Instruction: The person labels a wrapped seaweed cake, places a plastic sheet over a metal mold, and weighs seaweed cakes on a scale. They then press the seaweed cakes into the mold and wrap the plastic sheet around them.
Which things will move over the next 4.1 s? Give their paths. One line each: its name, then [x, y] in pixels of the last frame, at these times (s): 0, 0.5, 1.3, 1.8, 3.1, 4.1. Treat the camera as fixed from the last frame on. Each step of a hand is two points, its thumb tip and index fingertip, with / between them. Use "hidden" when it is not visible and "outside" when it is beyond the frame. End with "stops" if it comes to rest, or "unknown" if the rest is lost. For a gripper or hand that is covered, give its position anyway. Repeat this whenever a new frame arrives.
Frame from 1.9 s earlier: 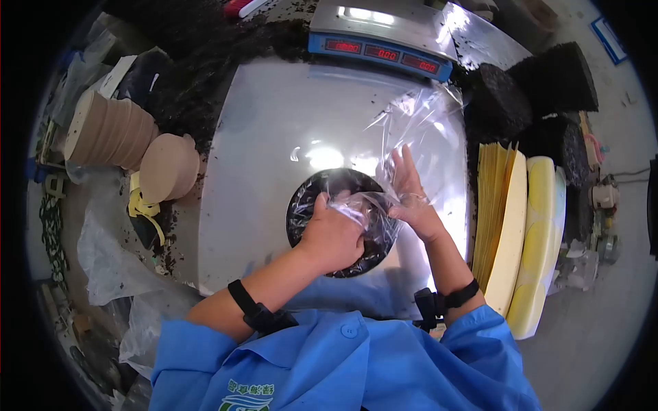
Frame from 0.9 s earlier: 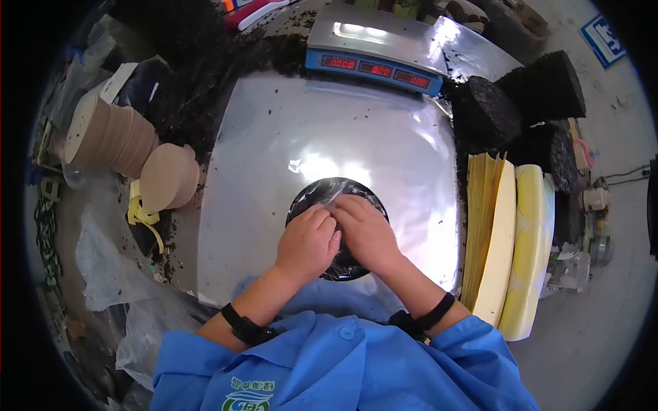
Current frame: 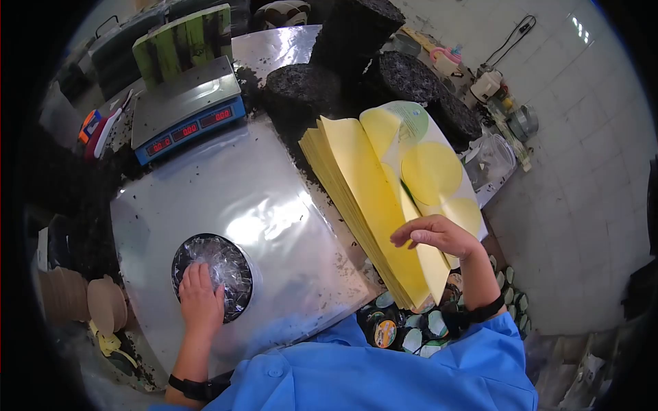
round metal mold: [213, 278] [213, 278] [213, 278] [213, 278] [212, 275] [329, 221]
round green label: [409, 121] [409, 121] [386, 110] [195, 284] [186, 283] hidden
yellow label backing sheet: [427, 175] [420, 169] [417, 171] [435, 160] stops
left hand: [220, 290]/[203, 266] [222, 290]/[201, 264] [224, 289]/[202, 264] [216, 283]/[209, 265] [210, 319]/[168, 274] [238, 335]/[237, 315]
right hand: [406, 234]/[393, 233] [352, 180]/[351, 166] [399, 111]/[407, 110] [236, 313]/[212, 307] [205, 319]/[180, 301] [309, 254]/[309, 242]

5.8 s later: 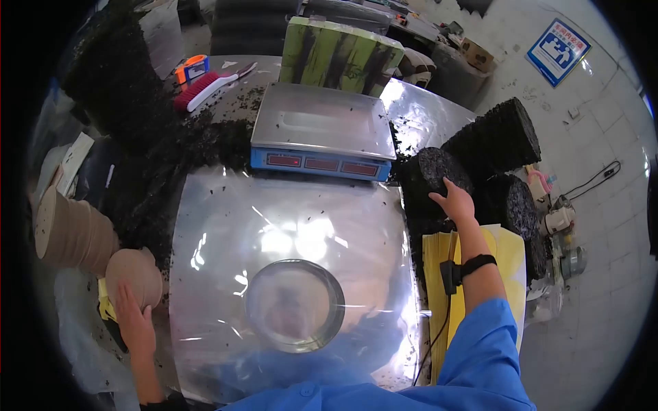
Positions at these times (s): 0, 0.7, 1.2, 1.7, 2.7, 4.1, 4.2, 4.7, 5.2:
brown cardboard disc: [132, 279] [133, 280] [148, 276] [301, 311] [303, 316] stops
round dark seaweed cake: [443, 173] [469, 139] [333, 131] stops
round dark seaweed cake: hidden [446, 180] [446, 180] [440, 175] [347, 243] [328, 125] [331, 126] [348, 122] [308, 67]
left hand: [145, 310]/[121, 281] [137, 311]/[126, 287] [161, 319]/[156, 300] [296, 340]/[310, 327] [278, 297]/[279, 257] [203, 142]/[225, 101] [264, 141]/[279, 91] [313, 143]/[332, 121] [262, 84]/[266, 76]
right hand: [431, 197]/[448, 177] [489, 168]/[485, 159] [391, 165]/[412, 137] [433, 192]/[439, 173] [421, 234]/[405, 219] [360, 167]/[362, 118] [356, 169]/[358, 123] [366, 160]/[378, 125] [427, 197]/[438, 179]

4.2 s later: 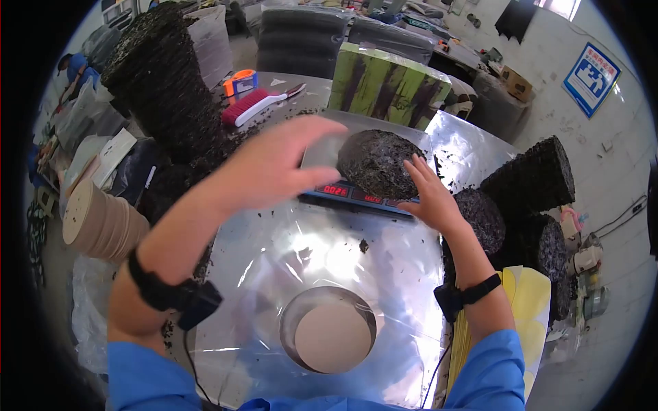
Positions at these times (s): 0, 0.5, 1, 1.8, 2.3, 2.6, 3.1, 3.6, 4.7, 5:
round dark seaweed cake: [381, 162] [394, 160] [362, 103] [361, 103] [313, 93] [319, 109] [504, 169] [477, 217] stops
round dark seaweed cake: [479, 219] [479, 219] [482, 215] [506, 198] [427, 132] [394, 165] [394, 165] [384, 154] [369, 154] [369, 150]
small seaweed scrap: hidden hidden hidden hidden hidden hidden hidden hidden [415, 149] [424, 131]
left hand: [324, 180]/[340, 132] [363, 177]/[383, 158] [320, 118]/[323, 108] [311, 107]/[320, 99] [256, 111]/[265, 102] [251, 120]/[264, 108] [275, 137]/[290, 133] [380, 140]/[380, 122] [382, 170]/[382, 152] [392, 147]/[382, 121]
right hand: [402, 206]/[408, 161] [412, 197]/[426, 164] [464, 236]/[477, 218] [522, 220]/[524, 211] [435, 181]/[436, 151] [404, 175]/[404, 151] [512, 205]/[514, 195] [430, 175]/[440, 161] [411, 149]/[415, 146] [418, 122]/[420, 121]

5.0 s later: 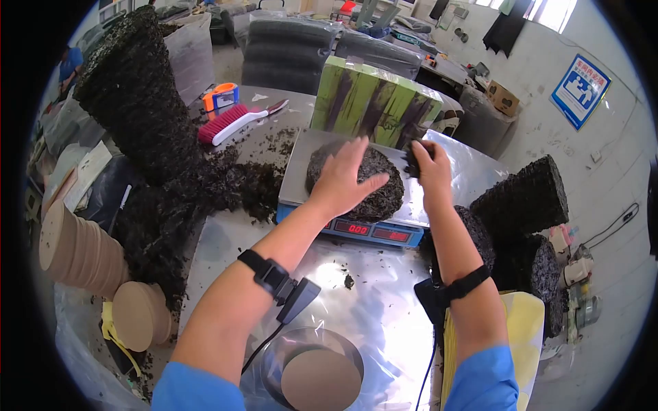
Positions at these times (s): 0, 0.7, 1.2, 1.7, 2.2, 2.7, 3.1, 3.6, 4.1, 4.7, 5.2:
round dark seaweed cake: [360, 190] [360, 190] [360, 190] [360, 190] [360, 190] [360, 190] [352, 191] [315, 377] [313, 374] stops
round dark seaweed cake: [355, 181] [351, 176] [354, 175] [314, 391] [315, 377] [312, 368] [312, 372] hidden hidden hidden hidden
small seaweed scrap: [415, 157] [201, 257] stops
left hand: [380, 177]/[369, 146] [182, 229]/[178, 188] [166, 410]/[150, 377] outside/[294, 396] [300, 403]/[305, 348] [300, 395]/[309, 348] [309, 402]/[313, 373] [279, 360]/[275, 328] [283, 350]/[289, 326] [347, 353]/[358, 341] [289, 376]/[291, 347]
right hand: [409, 147]/[412, 145] [348, 214]/[354, 186] [395, 202]/[384, 170] [350, 410]/[331, 400] [348, 408]/[327, 385] [335, 375]/[325, 347] [365, 225]/[349, 200] outside/[311, 402] [285, 399]/[288, 357] [284, 404]/[290, 363] [285, 392]/[291, 352]

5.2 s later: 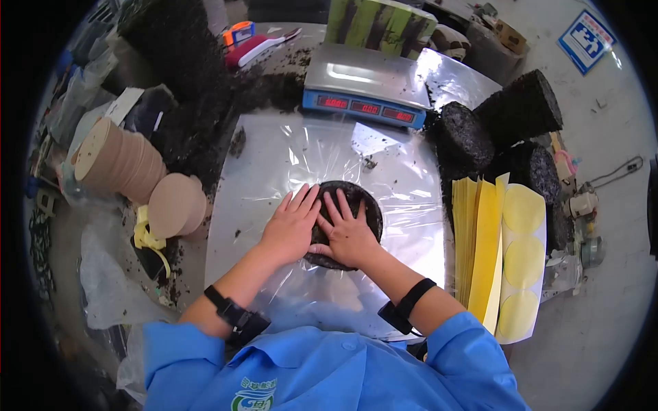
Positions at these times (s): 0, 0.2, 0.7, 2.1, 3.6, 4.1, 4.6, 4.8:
round metal mold: [338, 225] [338, 225] hidden [334, 253] [345, 266] stops
yellow label backing sheet: [521, 263] [521, 263] [521, 263] [521, 263] [521, 263] [521, 263] [521, 263] [505, 268]
clear plastic sheet: [331, 221] [331, 221] [320, 237] [376, 250] [329, 257] [345, 253] [342, 258] [342, 259]
round dark seaweed cake: [338, 225] [337, 226] hidden [334, 253] [345, 262] stops
left hand: [314, 231]/[317, 198] [290, 228]/[287, 192] [266, 274]/[251, 237] [358, 263]/[357, 239] [347, 283]/[339, 247] [350, 273]/[352, 253] stops

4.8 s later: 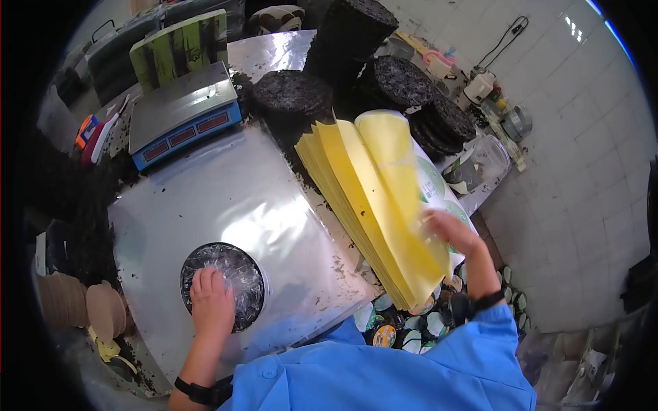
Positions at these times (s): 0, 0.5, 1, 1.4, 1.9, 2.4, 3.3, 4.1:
round metal mold: [223, 288] [223, 288] [223, 288] [223, 288] [223, 288] [223, 288] [223, 288] [287, 232]
yellow label backing sheet: [403, 195] [365, 200] stops
clear plastic sheet: [228, 283] [229, 282] [228, 283] [224, 284] [182, 295] [213, 267] [209, 339] hidden
round dark seaweed cake: [223, 288] [223, 288] [224, 288] [223, 288] [218, 289] [216, 294] [224, 310] hidden
round green label: [432, 187] [423, 182] [423, 180] [524, 117] [205, 292] [213, 296] [224, 303] hidden
left hand: [228, 291]/[217, 274] [227, 291]/[218, 274] [228, 292]/[218, 275] [230, 291]/[215, 273] [223, 290]/[223, 269] [227, 336]/[214, 309] [242, 354]/[243, 319] [241, 342]/[235, 326]
right hand: [430, 220]/[429, 221] [422, 204]/[431, 188] [417, 185]/[421, 187] [529, 125]/[527, 117] [235, 328]/[209, 303] [204, 316]/[187, 279] [261, 324]/[231, 290] [291, 286]/[293, 272]

